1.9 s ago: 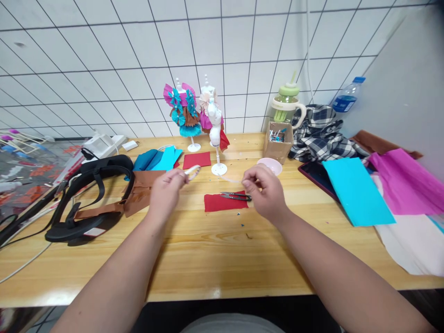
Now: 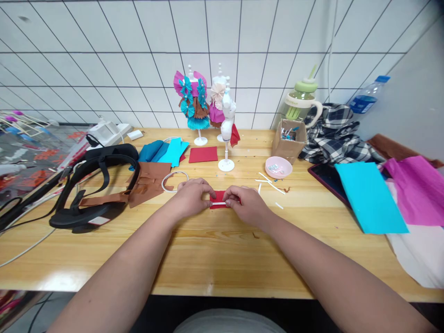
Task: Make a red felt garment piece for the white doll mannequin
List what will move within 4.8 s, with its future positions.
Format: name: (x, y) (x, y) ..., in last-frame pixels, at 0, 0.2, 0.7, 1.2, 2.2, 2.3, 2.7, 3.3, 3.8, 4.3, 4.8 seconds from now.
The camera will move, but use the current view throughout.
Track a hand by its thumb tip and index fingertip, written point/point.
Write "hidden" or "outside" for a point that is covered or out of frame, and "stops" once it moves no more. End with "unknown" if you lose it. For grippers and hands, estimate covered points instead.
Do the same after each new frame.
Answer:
red felt rectangle: (219, 199) (217, 199) (215, 198) (216, 198) (220, 200) (222, 201) (233, 200) (240, 200) stops
thin white tape roll: (175, 182) (175, 182) (175, 182) (175, 182) (175, 182) (175, 182) (175, 182) (175, 182) (181, 181) (224, 175) (221, 176)
white tape strip: (219, 203) (216, 203) (213, 205) (215, 205) (219, 208) (222, 207) (231, 208) (238, 206) (231, 207) stops
left hand: (210, 202)/(215, 198) (209, 200)/(216, 199) (212, 197)/(214, 199) (215, 203)/(214, 198) (212, 206)/(211, 199) (211, 206)/(211, 199) (216, 197)/(209, 190) (225, 201)/(219, 175) (181, 190)/(178, 192) (219, 188)/(220, 190) (227, 194)/(229, 192)
right hand: (229, 203)/(224, 202) (226, 202)/(222, 203) (224, 202)/(221, 203) (224, 202)/(222, 203) (233, 202)/(233, 196) (240, 199)/(237, 195) (242, 201)/(241, 199) (245, 194)/(247, 193) (246, 193)/(246, 194) (231, 194)/(233, 175) (234, 190)/(235, 181)

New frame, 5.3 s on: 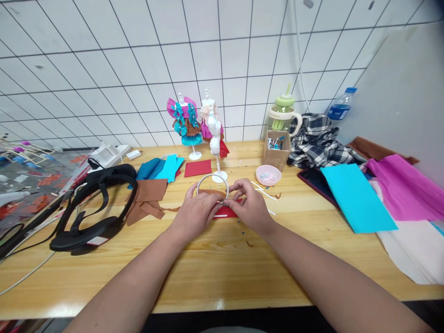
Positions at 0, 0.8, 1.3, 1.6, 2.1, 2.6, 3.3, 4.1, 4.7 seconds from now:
thin white tape roll: (213, 189) (211, 192) (204, 200) (204, 199) (194, 186) stops
white tape strip: hidden hidden (218, 201) (217, 200) (227, 199) (224, 200) (227, 202) (232, 215) (231, 216)
left hand: (219, 204)/(222, 204) (216, 203)/(220, 201) (208, 200)/(208, 207) (208, 196)/(208, 203) (200, 189)/(199, 183) (218, 199)/(218, 201) (222, 202)/(223, 203) (222, 212)/(227, 212) (222, 212)/(230, 214)
right hand: (227, 201)/(230, 190) (235, 192)/(235, 194) (226, 202)/(227, 206) (225, 202)/(224, 208) (232, 198)/(235, 202) (228, 199)/(231, 199) (231, 204)/(229, 203) (238, 212)/(240, 210) (239, 211)/(239, 209)

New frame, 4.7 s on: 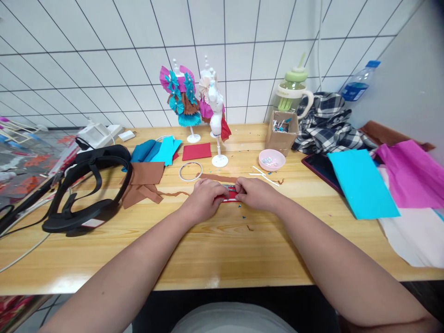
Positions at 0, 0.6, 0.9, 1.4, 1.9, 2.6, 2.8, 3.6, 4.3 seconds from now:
red felt rectangle: (230, 195) (233, 195) (234, 195) (235, 195) (237, 193) (232, 192) (231, 181) (227, 174) (228, 175)
black thread snips: (231, 188) (231, 188) (231, 188) (237, 188) (238, 189) (248, 173) stops
white tape strip: hidden hidden hidden hidden hidden (222, 200) (223, 190) (224, 183) hidden
left hand: (222, 197)/(230, 199) (221, 199)/(234, 202) (222, 198)/(235, 202) (222, 198)/(235, 201) (223, 197)/(234, 197) (220, 191)/(218, 187) (219, 187)/(212, 171) (221, 184)/(215, 189) (223, 189)/(228, 189)
right hand: (239, 196)/(239, 194) (239, 194)/(239, 192) (241, 195)/(240, 191) (243, 198)/(245, 191) (247, 190)/(248, 187) (226, 200)/(224, 179) (232, 193)/(228, 175) (235, 179)/(234, 179) (227, 188)/(226, 189)

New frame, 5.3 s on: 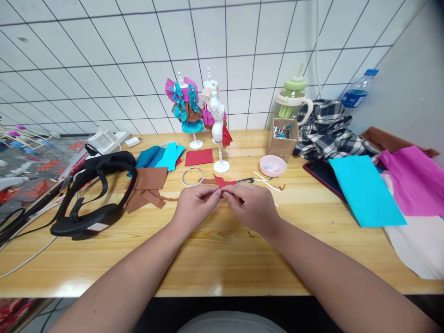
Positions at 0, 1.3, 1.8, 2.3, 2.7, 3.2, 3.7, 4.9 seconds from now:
red felt rectangle: (225, 183) (224, 184) (221, 188) (225, 186) (227, 182) (225, 182) (225, 185) (212, 172)
left hand: (220, 192)/(225, 194) (219, 197)/(224, 200) (222, 194)/(224, 200) (221, 198)/(223, 202) (224, 195)/(228, 197) (220, 195)/(225, 199) (222, 198)/(224, 203) (194, 177)/(200, 181)
right hand: (228, 193)/(222, 193) (227, 196)/(224, 196) (228, 194)/(224, 194) (228, 197)/(227, 199) (227, 194)/(226, 195) (227, 194)/(223, 194) (227, 198)/(227, 199) (255, 175)/(251, 156)

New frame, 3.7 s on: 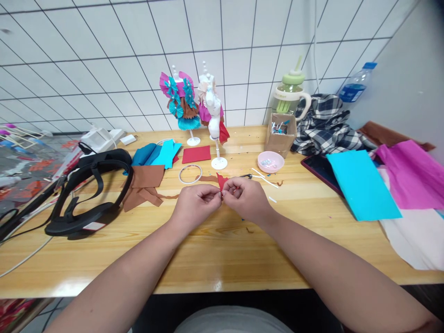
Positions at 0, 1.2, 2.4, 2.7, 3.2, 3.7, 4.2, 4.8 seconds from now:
red felt rectangle: (222, 182) (205, 169) (236, 197) (234, 197) (223, 203) stops
wide brown felt strip: (209, 179) (209, 179) (209, 179) (209, 179) (209, 179) (222, 184) (222, 195) (223, 197)
left hand: (219, 195)/(221, 200) (191, 175)/(197, 178) (221, 196)/(227, 193) (219, 202)/(227, 196) (206, 184)/(209, 178) (211, 185)/(214, 183) (210, 191)/(212, 193) (212, 190)/(215, 183)
right hand: (224, 195)/(224, 196) (252, 172)/(249, 152) (247, 198)/(244, 186) (250, 200)/(248, 186) (243, 181)/(243, 180) (233, 172)/(219, 186) (226, 205)/(236, 201) (230, 204)/(220, 195)

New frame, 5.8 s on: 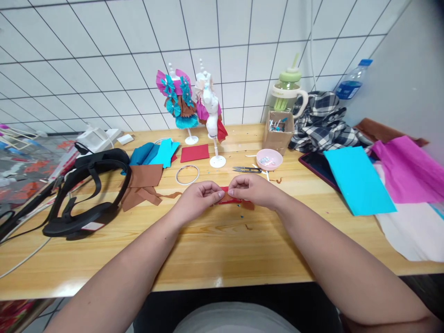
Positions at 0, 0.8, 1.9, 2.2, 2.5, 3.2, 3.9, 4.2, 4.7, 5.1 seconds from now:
red felt rectangle: (227, 196) (226, 190) (225, 187) (225, 189) (224, 189) (222, 191) (222, 190) (221, 190) (225, 189) (228, 189)
wide brown felt strip: (240, 202) (226, 204) (227, 197) (228, 197) (227, 198) (224, 200) (228, 197) stops
left hand: (228, 194)/(223, 198) (217, 191)/(216, 190) (217, 197)/(215, 200) (217, 198)/(215, 201) (217, 199)/(215, 201) (211, 189)/(212, 179) (218, 199)/(216, 178) (216, 200)/(214, 177) (220, 193)/(223, 170) (223, 196)/(224, 180)
right hand: (226, 194)/(230, 195) (224, 199)/(227, 201) (235, 190)/(237, 190) (235, 191)/(237, 192) (235, 192)/(237, 193) (234, 192)/(237, 192) (239, 191)/(238, 187) stops

